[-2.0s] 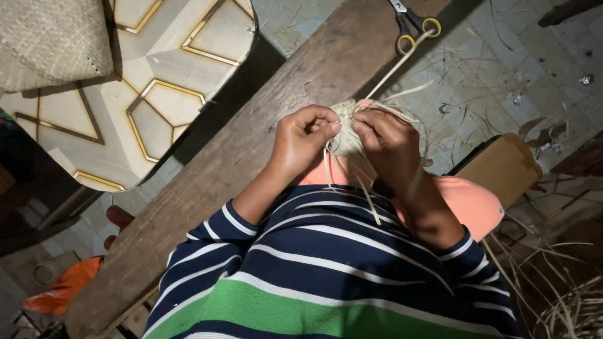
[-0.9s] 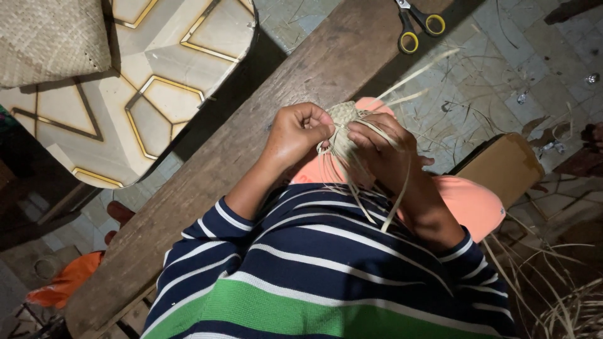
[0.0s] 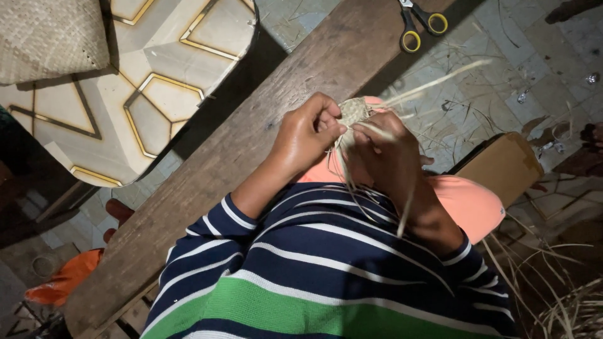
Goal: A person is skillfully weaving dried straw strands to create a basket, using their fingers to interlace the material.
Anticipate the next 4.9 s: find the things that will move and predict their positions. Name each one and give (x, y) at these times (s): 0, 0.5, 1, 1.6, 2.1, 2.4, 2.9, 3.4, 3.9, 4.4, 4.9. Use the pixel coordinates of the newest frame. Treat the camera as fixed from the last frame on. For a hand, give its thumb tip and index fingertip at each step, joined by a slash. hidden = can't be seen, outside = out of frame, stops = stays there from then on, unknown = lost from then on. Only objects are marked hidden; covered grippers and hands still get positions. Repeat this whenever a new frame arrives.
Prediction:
small unfinished woven straw basket: (351, 124) (351, 131) (353, 131) (356, 132) (360, 126) (364, 126) (360, 124) (359, 122) (362, 132) stops
left hand: (343, 133)/(338, 116) (338, 140)/(342, 129) (348, 131)/(351, 122) (340, 128)/(343, 117) (338, 116)/(343, 105) (346, 125)/(346, 105) (340, 111)/(338, 99) (336, 121)/(342, 106) (347, 135)/(342, 105) (347, 132)/(360, 106) (349, 134)/(359, 100)
right hand: (354, 131)/(355, 129) (338, 145)/(345, 141) (354, 143)/(355, 124) (377, 130)/(401, 125) (414, 114)/(402, 111) (395, 111)/(416, 125) (407, 126)/(396, 115) (419, 127)/(418, 119) (367, 107)/(360, 98) (376, 127)/(382, 113) (371, 127)/(374, 125)

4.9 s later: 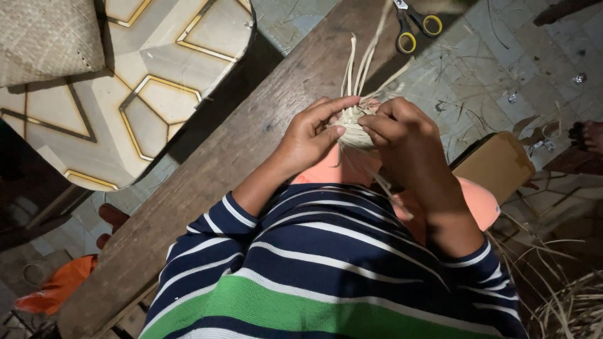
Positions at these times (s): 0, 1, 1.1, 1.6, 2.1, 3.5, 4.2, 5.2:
left hand: (345, 133)/(354, 99) (339, 129)/(331, 78) (341, 131)/(336, 82) (353, 138)/(358, 134) (338, 117)/(338, 109) (330, 126)/(335, 123) (334, 124)/(341, 117) (339, 126)/(344, 115)
right hand: (367, 126)/(369, 123) (352, 127)/(358, 126) (352, 127)/(358, 125) (357, 111)/(363, 106) (353, 114)/(357, 111) (350, 124)/(353, 120) (353, 130)/(354, 121) (405, 123)/(402, 122)

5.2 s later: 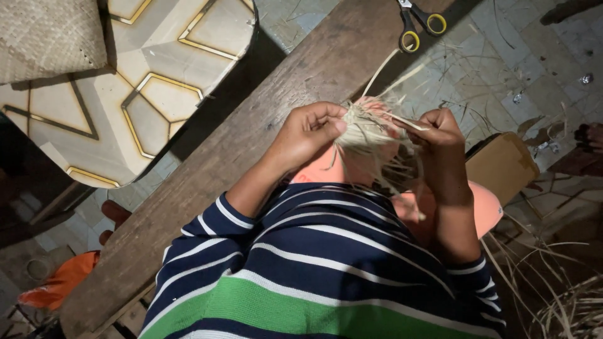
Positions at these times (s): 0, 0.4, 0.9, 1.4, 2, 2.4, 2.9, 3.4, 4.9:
small unfinished woven straw basket: (361, 130) (361, 128) (355, 127) (352, 121) (348, 121) (349, 121) (347, 128) (341, 117) (350, 117)
left hand: (342, 126)/(348, 115) (348, 135)/(347, 121) (339, 125)/(340, 117) (336, 117)/(341, 109) (337, 118)/(341, 108) (339, 119)/(343, 111) (338, 123)/(340, 123) (343, 118)/(342, 116) (340, 117)/(347, 95)
right hand: (410, 124)/(406, 123) (404, 123)/(417, 131) (403, 134)/(396, 133) (408, 126)/(416, 130) (358, 130)/(358, 111) (363, 132)/(356, 113) (358, 122)/(353, 117) (353, 124)/(357, 115) (365, 113)/(371, 106)

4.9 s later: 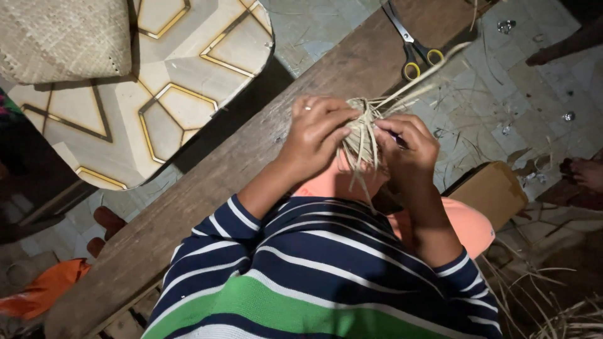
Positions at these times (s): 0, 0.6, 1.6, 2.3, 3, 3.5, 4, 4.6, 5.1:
small unfinished woven straw basket: (361, 130) (356, 127) (349, 126) (348, 126) (348, 125) (350, 127) stops
left hand: (352, 129)/(359, 110) (365, 152)/(366, 146) (349, 130)/(342, 128) (360, 157)/(358, 154) (363, 147)/(358, 145) (347, 148)/(341, 143) (338, 133)/(341, 126) (337, 135)/(338, 128) (333, 135)/(335, 130)
right hand: (374, 128)/(380, 122) (364, 125)/(368, 122) (355, 131)/(361, 123) (357, 128)/(362, 122) (358, 129)/(361, 124) (358, 130)/(365, 124) (358, 129)/(364, 122) (356, 130)/(361, 127) (349, 136)/(356, 130)

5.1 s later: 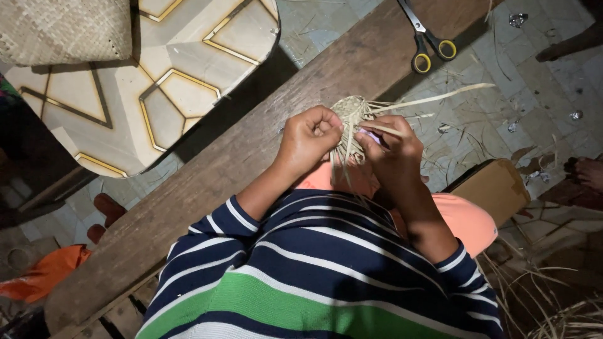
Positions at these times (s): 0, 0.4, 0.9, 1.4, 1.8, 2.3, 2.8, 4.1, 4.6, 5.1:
small unfinished woven straw basket: (351, 126) (351, 126) (352, 127) (353, 126) (360, 129) (362, 133) (363, 135) (369, 140) (369, 135) (370, 133)
left hand: (336, 130)/(339, 125) (338, 131)/(341, 127) (341, 131)/(341, 127) (337, 121)/(339, 118) (347, 131)/(356, 127) (351, 122)/(356, 122) (354, 133)/(356, 123) (359, 143)/(358, 130) (348, 127)/(349, 119) (350, 123)/(351, 117)
right hand: (352, 131)/(360, 125) (352, 133)/(362, 127) (355, 133)/(363, 129) (358, 134)/(361, 127) (366, 134)/(369, 132) (364, 134)/(362, 129) (364, 146)/(363, 130) (412, 131)/(394, 125) (414, 131)/(395, 123) (431, 136)/(443, 119)

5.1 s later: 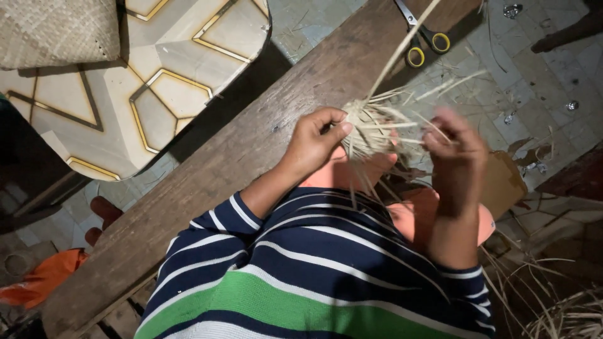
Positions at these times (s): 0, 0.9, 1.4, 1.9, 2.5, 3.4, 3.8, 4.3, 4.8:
small unfinished woven straw basket: (366, 130) (364, 136) (361, 144) (359, 139) (358, 137) (358, 132) (360, 130) (356, 130) (353, 129)
left hand: (345, 121)/(346, 115) (349, 128)/(352, 119) (359, 133)/(361, 134) (351, 116)/(358, 123) (349, 124)/(356, 132) (350, 130)/(354, 109) (353, 137)/(352, 119) (346, 125)/(348, 110) (342, 128)/(347, 121)
right hand: (427, 132)/(439, 114) (369, 124)/(364, 116) (360, 109)/(356, 102) (376, 133)/(373, 123) (375, 128)/(364, 127) (363, 125)/(367, 120) (367, 120)/(366, 113) (362, 121)/(363, 116) (362, 125)/(361, 121)

